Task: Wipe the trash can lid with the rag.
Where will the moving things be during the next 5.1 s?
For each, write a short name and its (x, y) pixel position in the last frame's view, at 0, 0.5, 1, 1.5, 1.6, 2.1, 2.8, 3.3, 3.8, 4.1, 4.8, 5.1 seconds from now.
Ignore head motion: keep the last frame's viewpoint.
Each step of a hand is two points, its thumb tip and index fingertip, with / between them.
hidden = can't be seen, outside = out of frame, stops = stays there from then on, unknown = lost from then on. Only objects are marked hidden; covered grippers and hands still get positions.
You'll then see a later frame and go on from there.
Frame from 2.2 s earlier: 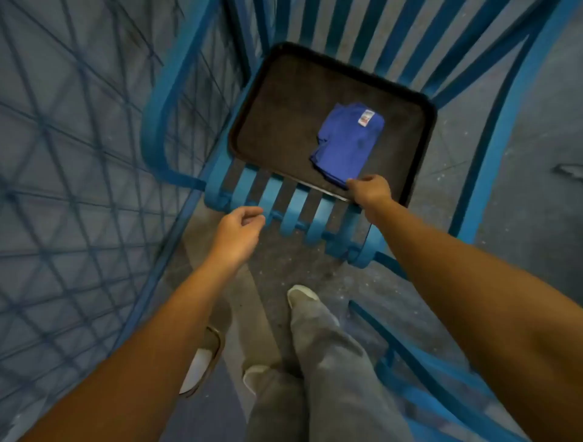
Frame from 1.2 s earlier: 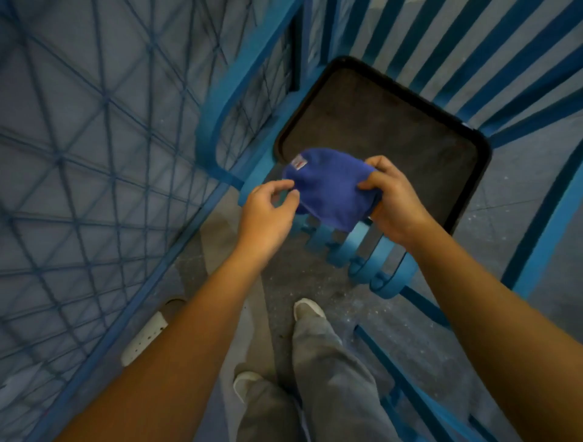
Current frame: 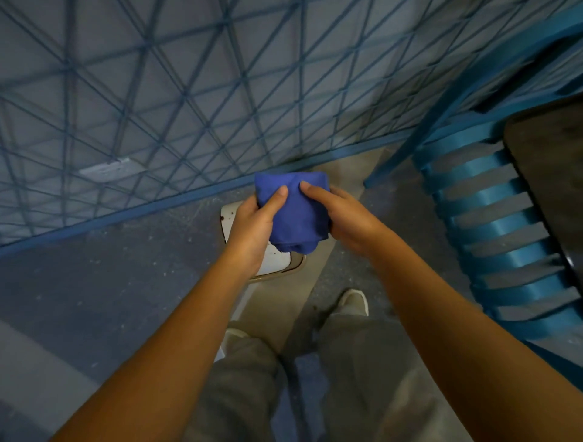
blue cloth rag: (294, 211) (285, 239) (304, 306) (313, 308) (310, 305) (321, 255) (287, 210) (288, 213) (283, 221) (282, 234) (289, 238) (294, 219)
left hand: (283, 188)/(287, 187) (273, 228)/(263, 219) (283, 291)/(283, 279) (226, 341)/(220, 318) (232, 334)/(224, 311) (267, 285)/(247, 256) (284, 243)/(265, 204) (284, 243)/(266, 204) (283, 245)/(266, 204) (282, 244)/(266, 204) (281, 244)/(267, 204) (285, 248)/(266, 205)
right hand: (298, 185)/(294, 190) (281, 229)/(275, 225) (301, 302)/(281, 300) (309, 301)/(295, 288) (302, 300)/(296, 286) (305, 255)/(315, 230) (286, 221)/(283, 193) (291, 221)/(283, 198) (286, 227)/(277, 207) (287, 242)/(280, 223) (296, 249)/(285, 230) (287, 220)/(287, 200)

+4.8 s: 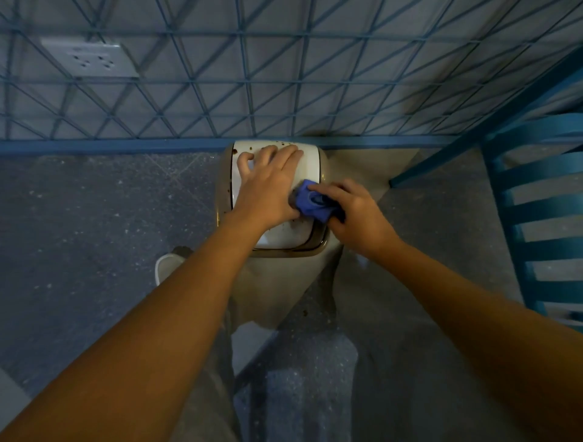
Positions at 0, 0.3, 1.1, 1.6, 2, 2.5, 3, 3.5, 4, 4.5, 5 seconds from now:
blue cloth rag: (317, 201) (330, 177) (338, 199) (337, 181) (296, 168) (297, 162) (304, 172) (305, 165) (302, 164) (296, 174) (295, 185)
left hand: (306, 207)/(301, 145) (310, 212)/(301, 147) (310, 213)/(300, 146) (315, 164)/(296, 128) (309, 149)/(298, 139) (300, 175)/(301, 142) (303, 188)/(304, 156) (300, 176)/(301, 145) (300, 174)/(297, 145) (293, 186)/(291, 156) (293, 202)/(295, 170)
right hand: (326, 217)/(315, 188) (325, 173)/(328, 148) (332, 197)/(336, 173) (334, 165)/(335, 155) (306, 143)/(293, 145) (306, 199)/(314, 151) stops

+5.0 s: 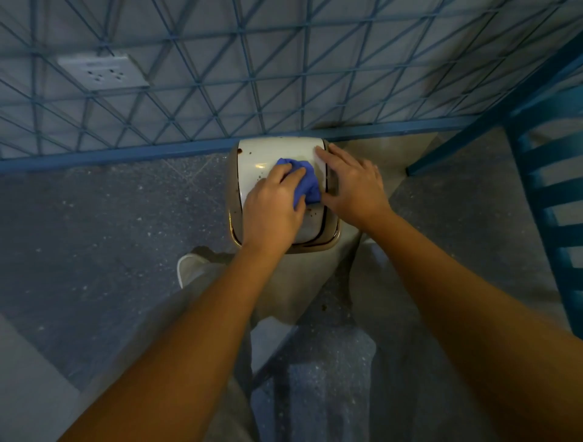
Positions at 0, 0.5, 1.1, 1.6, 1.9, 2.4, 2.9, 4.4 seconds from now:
blue cloth rag: (302, 180) (290, 190) (270, 186) (273, 193) (262, 185) (209, 172) (220, 178) (233, 207)
left hand: (300, 198)/(300, 165) (286, 208)/(288, 177) (272, 199)/(264, 174) (275, 208)/(268, 183) (263, 196)/(254, 173) (207, 152)/(191, 131) (213, 164)/(214, 157) (229, 187)/(219, 178)
right hand: (314, 190)/(320, 142) (313, 192)/(320, 141) (312, 193)/(319, 143) (314, 190)/(319, 140) (312, 192)/(319, 141) (279, 177)/(279, 131) (276, 180)/(270, 144) (276, 182)/(270, 144)

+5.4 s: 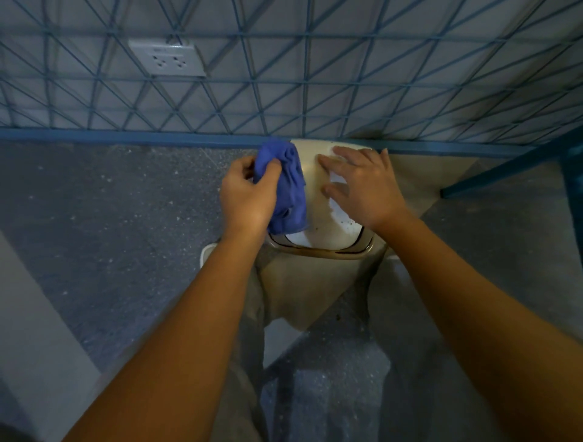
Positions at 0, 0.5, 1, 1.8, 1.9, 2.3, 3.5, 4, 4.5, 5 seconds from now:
blue cloth rag: (282, 186) (357, 186) (370, 205) (340, 244) (339, 250) (331, 238) (301, 212) (294, 224) stops
left hand: (271, 158)/(265, 159) (334, 165)/(348, 154) (340, 182)/(335, 137) (339, 183)/(335, 136) (339, 183)/(336, 137) (339, 182)/(336, 136) (300, 180)/(298, 143) stops
right hand: (325, 181)/(321, 151) (346, 166)/(337, 152) (368, 218)/(372, 174) (351, 256)/(353, 238) (349, 258)/(352, 243) (341, 249)/(343, 229) (310, 228)/(307, 192) (305, 234)/(299, 204) (305, 234)/(298, 204) (306, 235)/(299, 209)

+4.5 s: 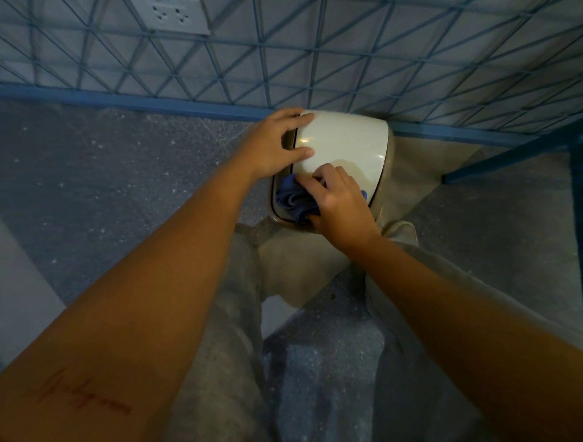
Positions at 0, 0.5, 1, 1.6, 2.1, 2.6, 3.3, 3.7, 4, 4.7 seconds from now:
blue cloth rag: (297, 198) (298, 202) (297, 218) (320, 226) (344, 219) (350, 219) (388, 171) (362, 202) (350, 222) (309, 227)
left hand: (311, 151)/(310, 111) (312, 150)/(311, 111) (320, 154)/(312, 110) (322, 170)/(311, 111) stops
right hand: (311, 208)/(305, 176) (312, 209)/(306, 182) (310, 227)/(308, 205) (331, 235)/(330, 216) (349, 227)/(353, 207) (359, 230)/(359, 207) (380, 171)/(390, 153) (363, 212)/(374, 188) (354, 233)/(363, 221) (308, 234)/(318, 219)

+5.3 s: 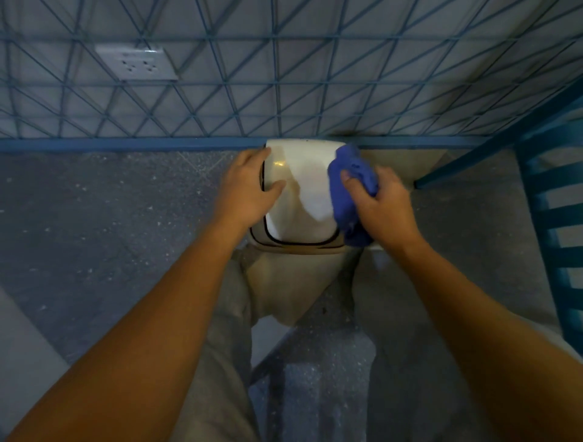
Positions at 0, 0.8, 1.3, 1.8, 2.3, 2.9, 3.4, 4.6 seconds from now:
blue cloth rag: (352, 191) (362, 190) (373, 224) (377, 226) (348, 222) (343, 230) (340, 228) (364, 210)
left hand: (286, 180)/(267, 144) (334, 217)/(342, 160) (350, 215)/(350, 153) (344, 218)/(353, 160) (324, 221)/(338, 162) (324, 218)/(335, 160) (325, 218)/(336, 160) (349, 187)/(353, 182)
right hand: (344, 175)/(347, 179) (357, 180)/(364, 168) (377, 203)/(378, 198) (380, 207)/(380, 208) (347, 207)/(349, 203) (338, 216)/(350, 218) (338, 211)/(346, 212) (385, 183)/(383, 180)

